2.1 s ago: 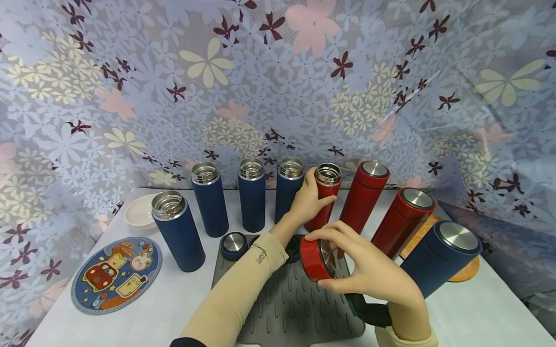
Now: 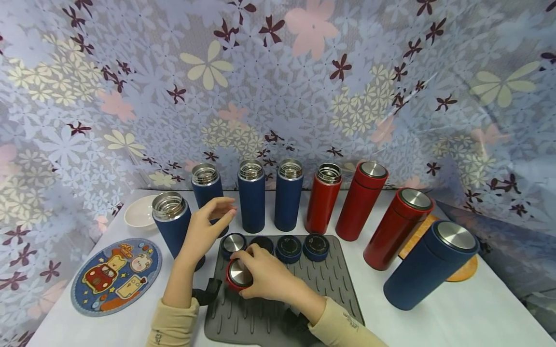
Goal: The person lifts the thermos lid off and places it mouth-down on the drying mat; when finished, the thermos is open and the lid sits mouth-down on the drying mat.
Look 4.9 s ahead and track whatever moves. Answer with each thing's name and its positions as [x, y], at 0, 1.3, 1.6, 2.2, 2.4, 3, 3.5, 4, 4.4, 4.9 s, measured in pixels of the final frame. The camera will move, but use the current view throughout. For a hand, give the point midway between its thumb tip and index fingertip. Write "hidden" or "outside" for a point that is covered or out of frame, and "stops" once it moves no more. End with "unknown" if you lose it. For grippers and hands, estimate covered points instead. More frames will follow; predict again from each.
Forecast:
red lid with steel top: [240, 275] [230, 285] stops
red thermos body: [360, 204] [360, 204] [360, 204] [360, 202] [361, 202] [361, 202] [350, 206] [324, 218] [316, 225] [307, 237]
red lid with steel top: [371, 173] [371, 173] [371, 173] [371, 174] [372, 174] [371, 176] [358, 170] [294, 193] [270, 207] [255, 227]
left hand: [243, 205] [248, 217] [245, 223] [247, 229] [247, 229] [248, 233] [247, 233] [247, 231] [253, 215] [272, 216]
right hand: [243, 274] [268, 231] [310, 206] [369, 193] [371, 191] [369, 192] [355, 190] [317, 204] [300, 215] [286, 230]

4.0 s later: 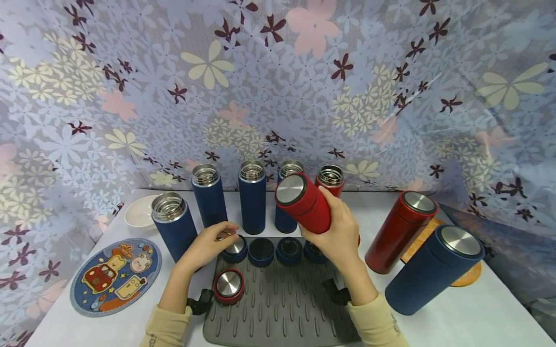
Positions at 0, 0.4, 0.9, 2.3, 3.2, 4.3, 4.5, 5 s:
red thermos body: [325, 220] [316, 227] [308, 238] [303, 234] [310, 235] [315, 233] stops
red lid with steel top: [295, 194] [270, 208] [255, 228] [247, 236] [252, 237] [254, 235] stops
left hand: [247, 232] [253, 216] [272, 217] [257, 217] [262, 233] stops
right hand: [318, 205] [300, 216] [287, 231] [280, 233] [287, 237] [290, 234] stops

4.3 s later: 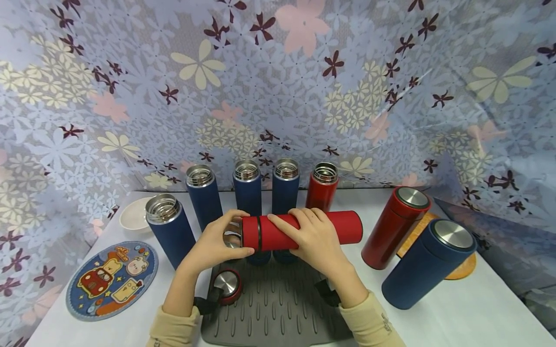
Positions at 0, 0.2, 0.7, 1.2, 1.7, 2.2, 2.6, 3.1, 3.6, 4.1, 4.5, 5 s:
red thermos body: [310, 230] [311, 230] [311, 229] [311, 230] [312, 230] [310, 228] [322, 208] [351, 198] [354, 203] stops
red lid with steel top: [249, 234] [250, 234] [251, 233] [250, 234] [249, 233] [240, 230] [237, 230] [238, 232] [241, 235] [242, 238] [252, 256] [257, 273]
left hand: [259, 230] [258, 227] [261, 230] [261, 224] [261, 229] [252, 220] [249, 220] [252, 223] [255, 228] [259, 233] [266, 253] [270, 271]
right hand: [285, 232] [285, 231] [286, 231] [287, 232] [287, 231] [291, 226] [320, 200] [357, 187] [361, 192] [364, 194] [368, 194] [369, 188]

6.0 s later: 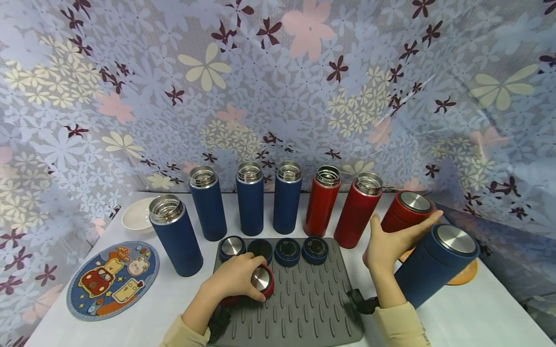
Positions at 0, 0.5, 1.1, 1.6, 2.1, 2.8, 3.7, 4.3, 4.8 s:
red thermos body: [394, 234] [393, 235] [390, 231] [358, 221] [321, 225] [312, 235] [314, 240] [305, 244] [309, 237]
red lid with steel top: [413, 206] [413, 206] [406, 199] [367, 192] [295, 203] [256, 244] [257, 241] [250, 245] [252, 241]
left hand: [273, 281] [273, 281] [274, 281] [271, 274] [272, 247] [269, 245] [273, 236] [262, 230] [267, 234]
right hand: [412, 211] [407, 219] [402, 211] [363, 203] [315, 212] [287, 237] [286, 239] [278, 241] [283, 235]

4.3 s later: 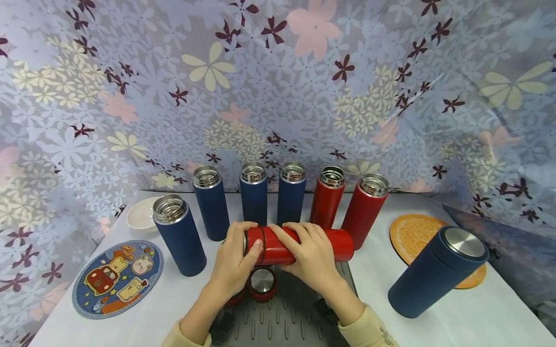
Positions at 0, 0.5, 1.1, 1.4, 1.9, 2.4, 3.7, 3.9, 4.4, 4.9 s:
red thermos body: [308, 246] [313, 239] [315, 240] [314, 242] [317, 239] [317, 239] [317, 239] [317, 239] [314, 238] [325, 221]
red lid with steel top: [254, 246] [255, 242] [255, 243] [254, 245] [258, 242] [257, 243] [257, 242] [255, 242] [245, 241] [243, 239]
left hand: [265, 231] [270, 236] [265, 240] [263, 235] [265, 245] [262, 233] [267, 245] [266, 241] [258, 231] [254, 229]
right hand: [281, 242] [287, 237] [286, 239] [285, 241] [289, 237] [287, 239] [289, 237] [288, 238] [289, 237] [322, 215]

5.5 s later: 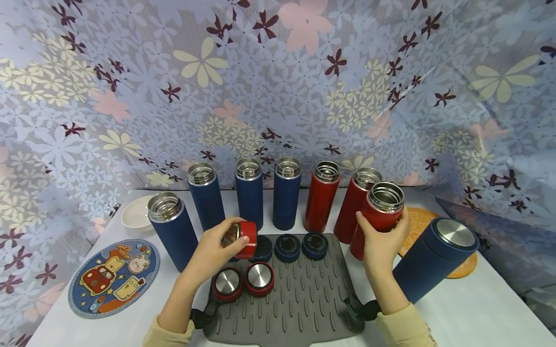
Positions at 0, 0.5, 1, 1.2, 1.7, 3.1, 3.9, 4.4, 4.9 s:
red thermos body: [378, 220] [380, 226] [381, 228] [380, 234] stops
red lid with steel top: [242, 239] [260, 252] [286, 269] [292, 275] [293, 283] stops
blue thermos with lid: [434, 261] [434, 261] [434, 261] [434, 261] [434, 261] [430, 265] [359, 249] [316, 240] [305, 231]
left hand: [256, 230] [276, 246] [298, 266] [303, 270] [304, 281] [304, 284] [304, 276] [278, 243] [272, 226]
right hand: [383, 204] [390, 210] [396, 205] [400, 198] [415, 186] [430, 257] unknown

